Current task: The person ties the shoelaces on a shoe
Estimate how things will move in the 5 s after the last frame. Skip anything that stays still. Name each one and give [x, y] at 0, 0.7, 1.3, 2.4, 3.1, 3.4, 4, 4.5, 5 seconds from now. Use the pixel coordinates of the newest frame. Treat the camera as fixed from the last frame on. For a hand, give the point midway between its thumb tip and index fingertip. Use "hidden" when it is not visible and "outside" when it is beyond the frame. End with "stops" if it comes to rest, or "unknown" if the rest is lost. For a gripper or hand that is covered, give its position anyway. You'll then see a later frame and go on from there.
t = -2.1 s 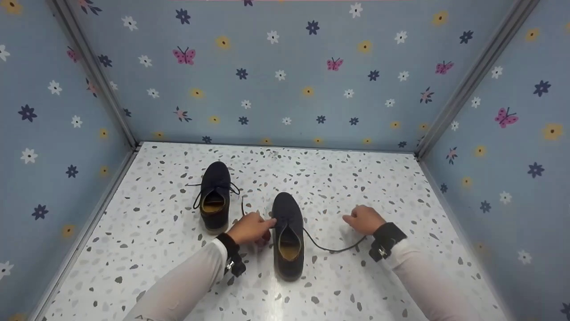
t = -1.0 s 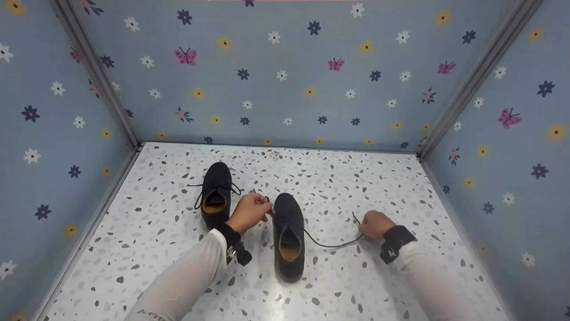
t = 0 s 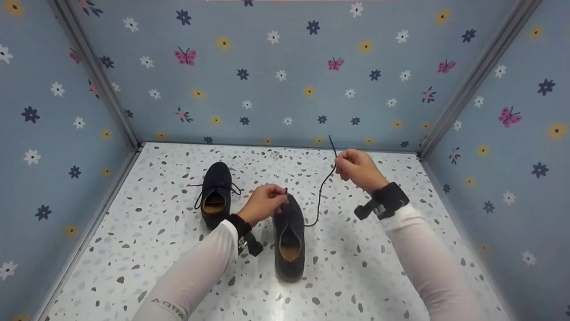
black shoelace: [313, 223] [303, 197] [296, 195] [295, 204] stops
left hand: [280, 193] [293, 198] [294, 204] [286, 204] stops
right hand: [330, 159] [290, 142] [281, 132] [303, 175] [302, 208] [302, 209] [307, 203] [306, 202] [297, 211]

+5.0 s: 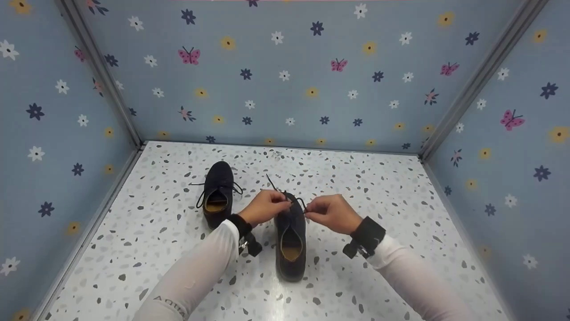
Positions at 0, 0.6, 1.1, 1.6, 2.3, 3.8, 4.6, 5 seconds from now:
black shoelace: [299, 201] [293, 210] [292, 212] [292, 212] [289, 214] [287, 214] [296, 211] [296, 209]
left hand: [284, 201] [284, 201] [284, 202] [284, 203] [280, 207] [276, 216] [280, 210] [282, 203]
right hand: [299, 211] [291, 222] [291, 221] [289, 219] [287, 219] [286, 209] [310, 175] [320, 170]

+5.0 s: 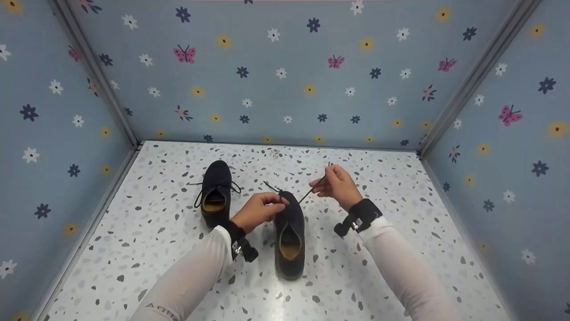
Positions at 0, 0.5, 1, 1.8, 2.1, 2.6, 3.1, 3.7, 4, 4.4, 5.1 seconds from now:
black shoelace: [295, 208] [294, 212] [294, 210] [290, 218] [290, 220] stops
left hand: [280, 202] [276, 193] [269, 183] [266, 191] [268, 198] [260, 204] [262, 204] [260, 194] [261, 197] [260, 202] [257, 205]
right hand: [318, 168] [321, 168] [312, 174] [302, 199] [309, 200] [313, 207] [313, 212] [323, 188] [325, 187] [324, 196] [318, 224]

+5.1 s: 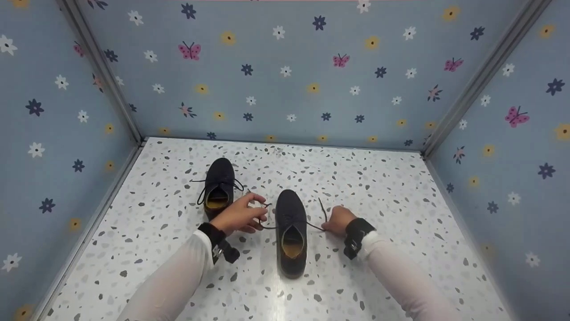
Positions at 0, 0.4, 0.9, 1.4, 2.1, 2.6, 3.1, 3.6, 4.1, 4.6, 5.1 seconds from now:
black shoelace: [292, 222] [292, 223] [292, 221] [293, 214] [279, 209] [285, 210] [277, 214] [277, 211] [275, 212] [280, 212] [285, 213]
left hand: [260, 203] [261, 214] [265, 210] [273, 210] [273, 209] [269, 205] [267, 204] [263, 206] [260, 193] [273, 195] [273, 200]
right hand: [321, 223] [323, 223] [326, 202] [300, 176] [304, 178] [290, 204] [275, 218] [280, 214] [283, 215] [286, 214] [289, 211]

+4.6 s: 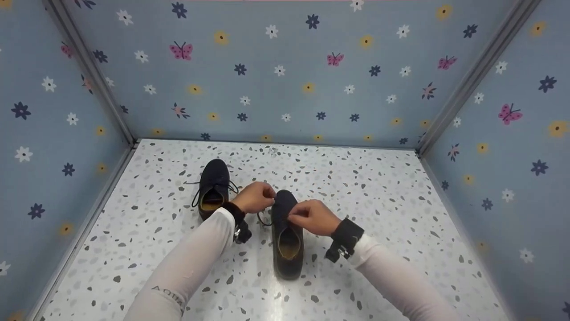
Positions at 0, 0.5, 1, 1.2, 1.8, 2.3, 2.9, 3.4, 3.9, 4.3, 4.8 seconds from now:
black shoelace: [276, 213] [281, 214] [280, 215] [280, 215] [282, 216] [285, 217] stops
left hand: [268, 196] [269, 201] [267, 200] [266, 199] [268, 201] [273, 204] [278, 215] [273, 215] [276, 198] stops
right hand: [282, 215] [285, 212] [286, 212] [286, 209] [288, 204] [289, 200] stops

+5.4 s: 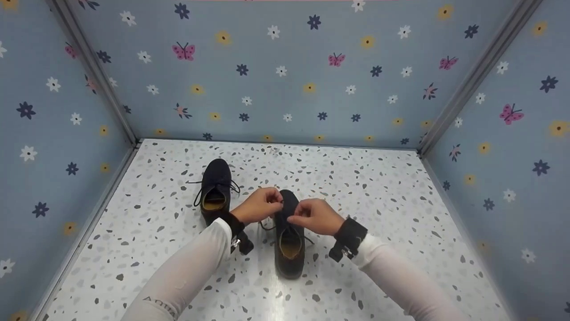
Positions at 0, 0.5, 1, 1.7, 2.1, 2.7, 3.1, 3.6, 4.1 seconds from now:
left hand: [275, 201] [275, 202] [275, 201] [269, 203] [267, 206] [267, 208] [266, 209] [266, 212] [265, 215]

